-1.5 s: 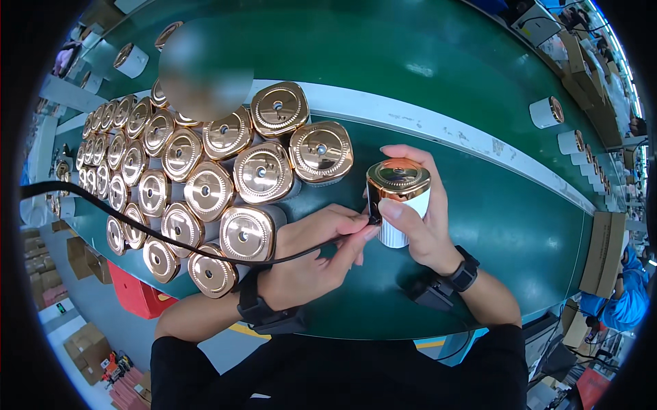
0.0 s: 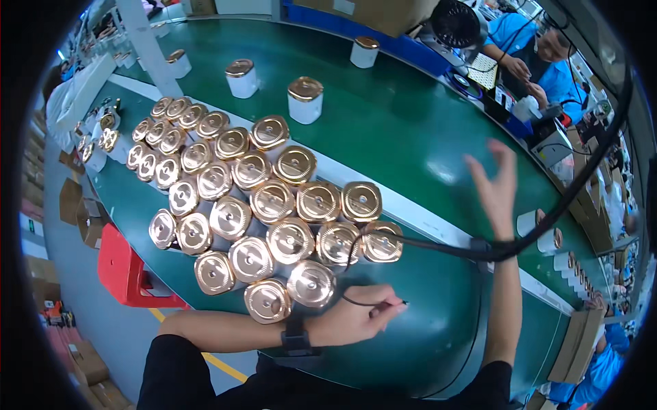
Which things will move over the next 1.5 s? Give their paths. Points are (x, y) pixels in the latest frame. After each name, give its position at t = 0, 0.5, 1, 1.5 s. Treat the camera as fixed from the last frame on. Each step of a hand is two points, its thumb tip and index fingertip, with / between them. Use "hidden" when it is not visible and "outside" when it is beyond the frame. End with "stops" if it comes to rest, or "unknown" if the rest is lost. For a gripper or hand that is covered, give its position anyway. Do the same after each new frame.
white canister with gold lid: (305, 100) (370, 114) (435, 270) (430, 277)
black cable with plug: (354, 246) (368, 249) (278, 273) (265, 300)
left hand: (401, 310)/(397, 310) (407, 311)/(400, 309) (398, 305)/(401, 294) (389, 304)/(393, 296)
right hand: (472, 162)/(490, 151) (372, 126)/(369, 103) (422, 269)/(418, 232) (404, 281)/(420, 242)

